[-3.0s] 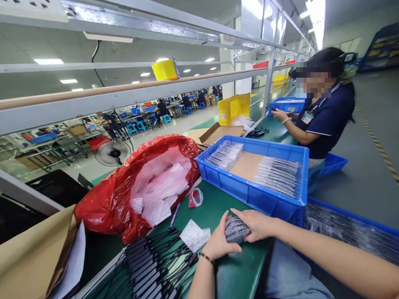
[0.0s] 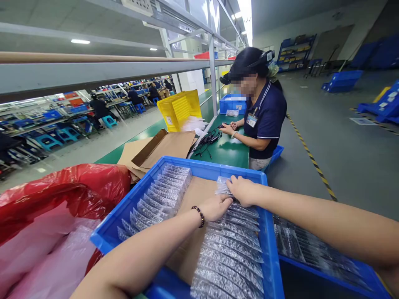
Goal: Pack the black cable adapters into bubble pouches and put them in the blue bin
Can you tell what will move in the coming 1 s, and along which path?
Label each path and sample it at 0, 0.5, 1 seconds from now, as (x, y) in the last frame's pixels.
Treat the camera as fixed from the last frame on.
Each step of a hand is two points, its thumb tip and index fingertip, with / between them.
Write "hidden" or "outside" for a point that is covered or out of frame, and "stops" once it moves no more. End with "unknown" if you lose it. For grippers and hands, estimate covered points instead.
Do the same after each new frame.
left hand: (232, 198)/(235, 204) (228, 196)/(225, 196) unknown
right hand: (243, 198)/(230, 184) (245, 197)/(236, 189) (243, 199)/(235, 180)

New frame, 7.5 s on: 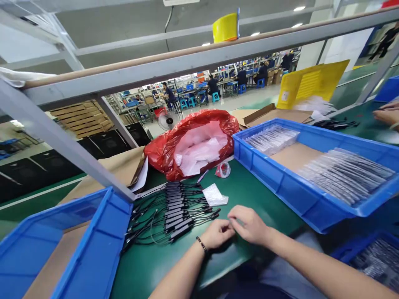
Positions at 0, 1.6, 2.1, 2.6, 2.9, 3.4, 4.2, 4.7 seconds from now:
empty clear bubble pouch: (214, 196) (221, 175) stops
right hand: (232, 217)/(229, 222) (217, 182)/(217, 176) (204, 185)/(205, 186) (199, 200)/(205, 205) (200, 203)/(204, 208) (200, 204)/(203, 209) (204, 185)/(208, 190) (204, 187)/(207, 192)

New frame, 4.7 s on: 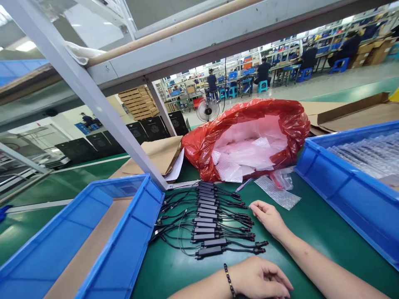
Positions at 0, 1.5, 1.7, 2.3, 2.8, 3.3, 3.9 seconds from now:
left hand: (288, 292)/(297, 295) (288, 292)/(297, 296) (289, 291)/(297, 295) (269, 253)/(279, 266) (254, 248)/(257, 251) (254, 254)/(254, 252) (254, 253)/(256, 251)

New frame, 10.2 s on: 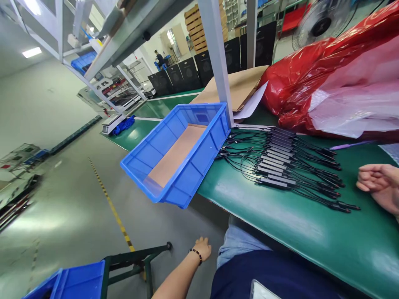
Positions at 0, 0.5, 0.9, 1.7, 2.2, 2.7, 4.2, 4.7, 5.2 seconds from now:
black cable adapter: (273, 183) (273, 183) (273, 183) (296, 194) (355, 158) (325, 159) (310, 163) (342, 176) (349, 178)
left hand: (219, 239)/(220, 239) (235, 224)/(231, 220) (260, 220)/(265, 221) (284, 194)/(288, 196) (349, 151)/(376, 162) (329, 152)/(326, 151) (320, 145)/(314, 151) (370, 179)/(350, 179) (370, 179)/(359, 182)

